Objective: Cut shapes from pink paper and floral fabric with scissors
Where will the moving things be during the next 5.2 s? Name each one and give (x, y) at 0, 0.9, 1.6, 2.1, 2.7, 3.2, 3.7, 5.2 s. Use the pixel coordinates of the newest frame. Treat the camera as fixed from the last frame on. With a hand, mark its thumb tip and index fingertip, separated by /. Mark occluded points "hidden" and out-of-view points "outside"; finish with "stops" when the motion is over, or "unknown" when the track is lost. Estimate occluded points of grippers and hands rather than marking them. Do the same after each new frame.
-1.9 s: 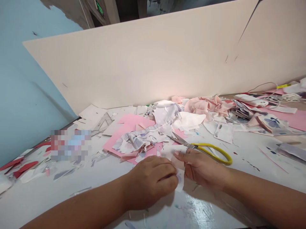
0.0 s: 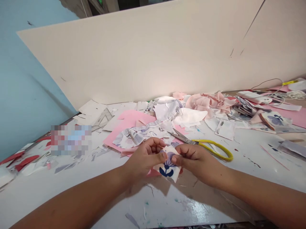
small folded floral fabric piece: (168, 164) (166, 154) (168, 156) (168, 156) (162, 151) (162, 150) (162, 150) (162, 157)
scissors with red and yellow handles: (194, 142) (194, 142) (194, 142) (194, 142) (193, 145) (194, 145) hidden (191, 151)
left hand: (170, 154)/(165, 148) (160, 141)/(158, 144) (169, 149)/(172, 151) (168, 148)/(168, 151) (162, 143)/(161, 147) (161, 143)/(161, 147) (160, 142)/(161, 147) (162, 147)/(164, 150)
right hand: (171, 158)/(177, 166) (171, 160)/(175, 156) (170, 152)/(177, 156) (173, 146)/(178, 160) (197, 146)/(203, 147) (205, 160)/(205, 149) unknown

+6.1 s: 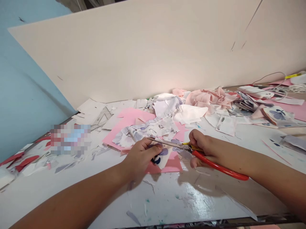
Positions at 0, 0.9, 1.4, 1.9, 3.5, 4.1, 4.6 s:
small folded floral fabric piece: (162, 155) (160, 153) (162, 153) (168, 160) hidden (168, 160) (171, 160)
scissors with red and yellow handles: (193, 150) (193, 151) (191, 138) (182, 139) hidden (185, 132) (183, 135)
left hand: (162, 145)/(161, 149) (162, 143)/(160, 147) (162, 143)/(160, 149) (170, 149)/(169, 156) (156, 150)/(165, 139) (165, 156)/(165, 155) (172, 156)/(167, 153)
right hand: (193, 160)/(199, 150) (195, 157)/(201, 153) (188, 146)/(194, 139) (176, 155)/(181, 140) unknown

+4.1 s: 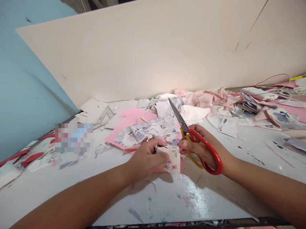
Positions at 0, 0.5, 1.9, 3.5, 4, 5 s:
small folded floral fabric piece: (170, 159) (173, 159) (167, 145) (177, 135) (171, 133) (164, 125)
scissors with red and yellow handles: (187, 132) (185, 135) (184, 134) (199, 115) (195, 117) (206, 114)
left hand: (167, 155)/(168, 154) (175, 156)/(169, 153) (168, 139)/(164, 136) (180, 144)/(176, 135) (172, 136)/(167, 134) (163, 124)/(161, 127)
right hand: (180, 145)/(188, 136) (178, 154)/(186, 138) (175, 149)/(184, 135) (185, 125)/(197, 119) (183, 129)/(196, 120) (204, 119)/(212, 116)

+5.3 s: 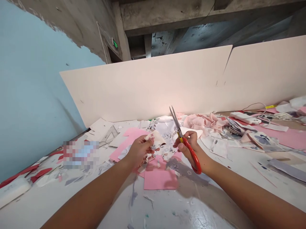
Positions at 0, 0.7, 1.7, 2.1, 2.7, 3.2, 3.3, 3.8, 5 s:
small folded floral fabric piece: (156, 139) (167, 153) (171, 152) (172, 153) (169, 153) stops
left hand: (154, 139)/(154, 140) (167, 151)/(167, 153) (161, 153)/(164, 155) (158, 155)/(167, 157) (163, 151)/(162, 155) (164, 154)/(160, 155) (164, 155)/(160, 153) (165, 154)/(160, 155) (163, 155)/(160, 157)
right hand: (176, 145)/(185, 139) (173, 148)/(181, 146) (179, 148)/(181, 142) (178, 148)/(182, 142) (175, 143)/(180, 144) (172, 152)/(180, 146) stops

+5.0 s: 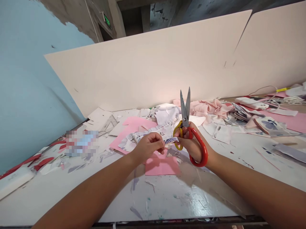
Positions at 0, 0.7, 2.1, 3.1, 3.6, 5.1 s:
small folded floral fabric piece: (170, 141) (169, 143) (168, 146) (150, 127) (153, 131) (153, 133)
scissors with red and yellow handles: (185, 126) (180, 130) (176, 134) (174, 139) stops
left hand: (164, 143)/(161, 145) (164, 146)/(162, 149) (170, 147)/(166, 149) (151, 126)/(150, 128) (156, 131)/(154, 132) (157, 133)/(155, 134)
right hand: (176, 139)/(181, 133) (172, 144)/(178, 138) (170, 147)/(175, 141) (172, 155)/(178, 142) (172, 153)/(181, 142) (172, 164)/(177, 142)

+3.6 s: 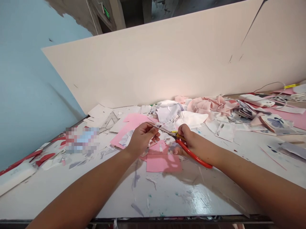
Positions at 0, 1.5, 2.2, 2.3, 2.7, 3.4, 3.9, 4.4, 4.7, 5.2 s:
small folded floral fabric piece: (154, 128) (154, 130) (155, 130) (155, 130) (155, 131) (155, 131) (156, 131) (155, 130) (156, 130) (156, 137)
scissors with red and yellow handles: (176, 137) (177, 138) (177, 138) (177, 138) (177, 138) (177, 138) (177, 138) (177, 137) (180, 131) (183, 133)
left hand: (157, 128)/(155, 129) (159, 130)/(156, 131) (159, 130)/(157, 130) (159, 130)/(157, 130) (159, 130)/(158, 131) (160, 130)/(158, 132) (160, 129)/(158, 132) (159, 129)/(157, 132) (159, 128)/(157, 133) (159, 142)/(161, 131)
right hand: (174, 150)/(183, 140) (175, 162)/(179, 140) (174, 161)/(179, 139) (174, 162)/(179, 139) (173, 158)/(179, 140) (176, 149)/(183, 142) (173, 146)/(184, 142) (172, 145)/(184, 142) (179, 136)/(187, 135) (181, 139)/(189, 132)

